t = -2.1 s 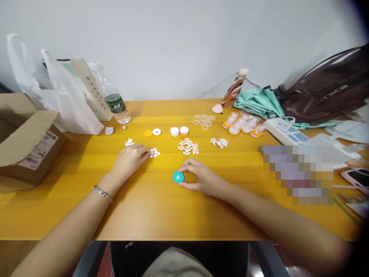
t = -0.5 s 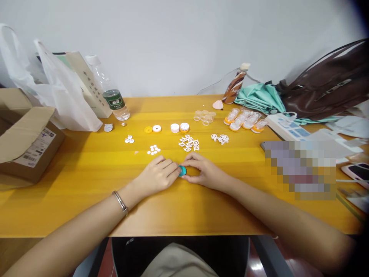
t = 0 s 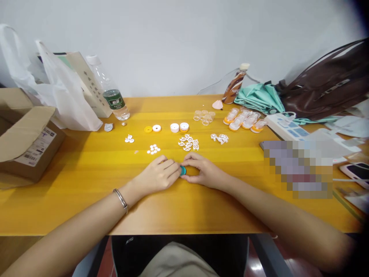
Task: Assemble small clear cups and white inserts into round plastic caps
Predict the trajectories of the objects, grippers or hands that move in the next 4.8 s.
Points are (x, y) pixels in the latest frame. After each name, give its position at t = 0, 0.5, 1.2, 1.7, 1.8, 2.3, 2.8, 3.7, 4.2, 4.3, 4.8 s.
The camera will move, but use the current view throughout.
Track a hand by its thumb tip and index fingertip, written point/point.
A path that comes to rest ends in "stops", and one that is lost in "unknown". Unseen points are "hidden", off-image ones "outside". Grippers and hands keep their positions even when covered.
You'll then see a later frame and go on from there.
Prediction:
teal round cap: (183, 171) (182, 172) (182, 171) (181, 172) (181, 172) (180, 172) (180, 173) (181, 174) (145, 128) (144, 126) (148, 128)
left hand: (178, 173)/(180, 171) (178, 172)/(179, 171) (179, 173)/(179, 173) (179, 170)/(179, 170) (179, 169)/(179, 169) (144, 147)/(142, 148) (134, 151)/(132, 152) (180, 181)/(182, 171) (147, 132)/(144, 128) (145, 130)/(141, 126) (151, 130)/(145, 127)
right hand: (184, 176)/(180, 169) (183, 177)/(180, 170) (183, 176)/(179, 170) (183, 176)/(180, 171) (183, 177)/(179, 170) (184, 177)/(179, 170) (183, 179)/(181, 170) (185, 183)/(181, 169) (187, 186)/(183, 168) stops

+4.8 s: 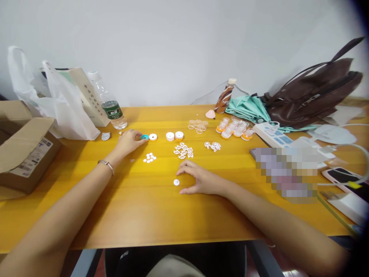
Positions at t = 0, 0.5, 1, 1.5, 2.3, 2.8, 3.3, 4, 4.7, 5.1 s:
small clear cup: (230, 129) (231, 129) (232, 129) (225, 127) (179, 179) (179, 178) (177, 179) (178, 184) stops
white and orange round cap: (226, 135) (227, 134) (227, 134) (225, 131) (179, 181) (179, 180) (178, 180) (178, 185) stops
left hand: (147, 139)/(142, 136) (168, 179)/(177, 170) (173, 187)/(182, 185) (156, 166)/(160, 167) (132, 145)/(133, 144) (178, 191)/(179, 177) (178, 190)/(177, 181) (177, 192)/(170, 186) (178, 195)/(171, 187) (177, 195)/(173, 187)
right hand: (182, 194)/(177, 177) (225, 131)/(225, 125) (224, 135)/(225, 127) (221, 135)/(227, 126) (181, 186)/(175, 172) (180, 191)/(183, 177) (179, 197)/(182, 177) (174, 188)/(176, 183) (173, 193)/(173, 171) (176, 190)/(174, 176)

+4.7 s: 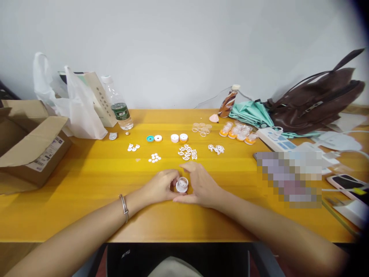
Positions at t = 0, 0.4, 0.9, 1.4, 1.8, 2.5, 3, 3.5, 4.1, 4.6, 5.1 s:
small clear cup: (182, 184) (183, 183) (182, 185) (180, 186) (181, 185) (180, 186) (208, 141) (209, 133) (206, 135) stops
white and orange round cap: (182, 186) (183, 185) (182, 187) (180, 188) (181, 187) (181, 187) (180, 188) (180, 188) (180, 195) (182, 216) (181, 223)
white insert stem: hidden hidden hidden hidden hidden hidden (180, 186) (181, 186) (181, 192) (181, 212) (181, 218)
left hand: (183, 195)/(176, 187) (182, 195)/(178, 187) (182, 196)/(179, 187) (180, 195)/(179, 185) (180, 196)/(179, 186) (178, 195)/(179, 185) (180, 196)/(181, 188) (180, 196)/(183, 187) (182, 205)/(187, 195) (183, 225)/(185, 212) (186, 229)/(178, 220)
right hand: (178, 193)/(178, 171) (180, 189)/(179, 176) (180, 192)/(178, 178) (180, 193)/(179, 183) (177, 191)/(179, 182) (178, 192)/(178, 181) (206, 144)/(212, 135) (208, 136)/(212, 127) (198, 170)/(199, 163) (184, 222)/(186, 207) (180, 222)/(181, 219)

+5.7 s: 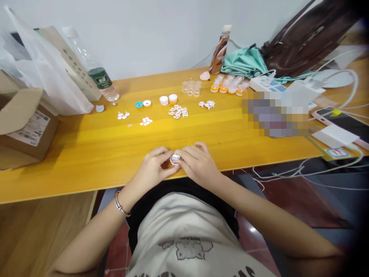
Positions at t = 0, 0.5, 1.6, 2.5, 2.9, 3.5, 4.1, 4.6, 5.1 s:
white insert stem: (176, 157) (184, 140) (175, 147) (177, 148) (174, 146) (174, 145) (169, 141) (168, 142) (158, 129)
white lattice insert: hidden (185, 140) (175, 149) (177, 149) (174, 147) (174, 146) (169, 142) (168, 143) (159, 130)
left hand: (179, 166)/(178, 160) (178, 164)/(178, 146) (173, 153)/(177, 142) (173, 152)/(178, 145) (170, 143)/(173, 142) (171, 143)/(173, 145) (167, 140)/(168, 142) (166, 140)/(167, 142) (157, 130)/(159, 133)
right hand: (178, 158)/(177, 157) (182, 146)/(177, 134) (177, 147)/(176, 145) (179, 148)/(177, 149) (180, 148)/(175, 146) (176, 146)/(176, 144) (182, 139)/(182, 132) unknown

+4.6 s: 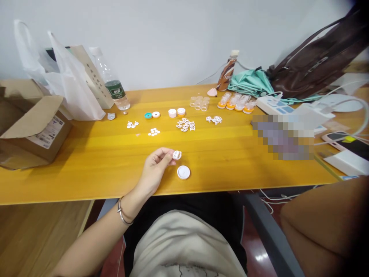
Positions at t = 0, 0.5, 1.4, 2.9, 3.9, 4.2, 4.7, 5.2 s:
white insert stem: (177, 155) (168, 142) (182, 137) (179, 138) (177, 133) (181, 137) stops
white lattice insert: (177, 156) (169, 143) (182, 137) (182, 138) (190, 125) hidden hidden hidden
left hand: (175, 153)/(175, 155) (167, 143)/(168, 145) (182, 142)/(185, 130) (180, 140)/(180, 139) (177, 135)/(184, 129) (181, 136)/(183, 126) (182, 138)/(180, 129) (180, 136)/(182, 144)

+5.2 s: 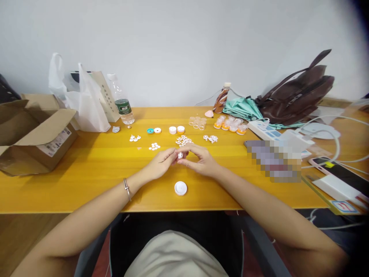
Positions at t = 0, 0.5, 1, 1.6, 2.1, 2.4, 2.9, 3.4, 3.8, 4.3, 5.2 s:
white insert stem: (180, 155) (181, 155) (180, 154) (176, 151) (169, 143) (167, 141) (174, 147) (176, 149) (179, 155) (214, 129) hidden
white lattice insert: (180, 156) (181, 156) (181, 154) (178, 154) (188, 155) (189, 142) (187, 144) hidden hidden hidden hidden
left hand: (178, 153)/(180, 160) (177, 153)/(179, 160) (178, 151)/(176, 161) (178, 150)/(176, 161) (170, 144)/(167, 154) (168, 141)/(167, 151) (173, 149)/(172, 158) (175, 152)/(173, 161) (179, 156)/(176, 166) (187, 176)/(187, 173) (183, 191)/(185, 180)
right hand: (180, 160)/(176, 154) (180, 150)/(178, 151) (182, 148)/(179, 147) (180, 159)/(181, 159) (185, 154)/(190, 156) (188, 142)/(189, 143) (187, 145)/(187, 146) (185, 153)/(192, 148) (179, 159)/(177, 156) (211, 128)/(213, 126) (200, 136)/(203, 139)

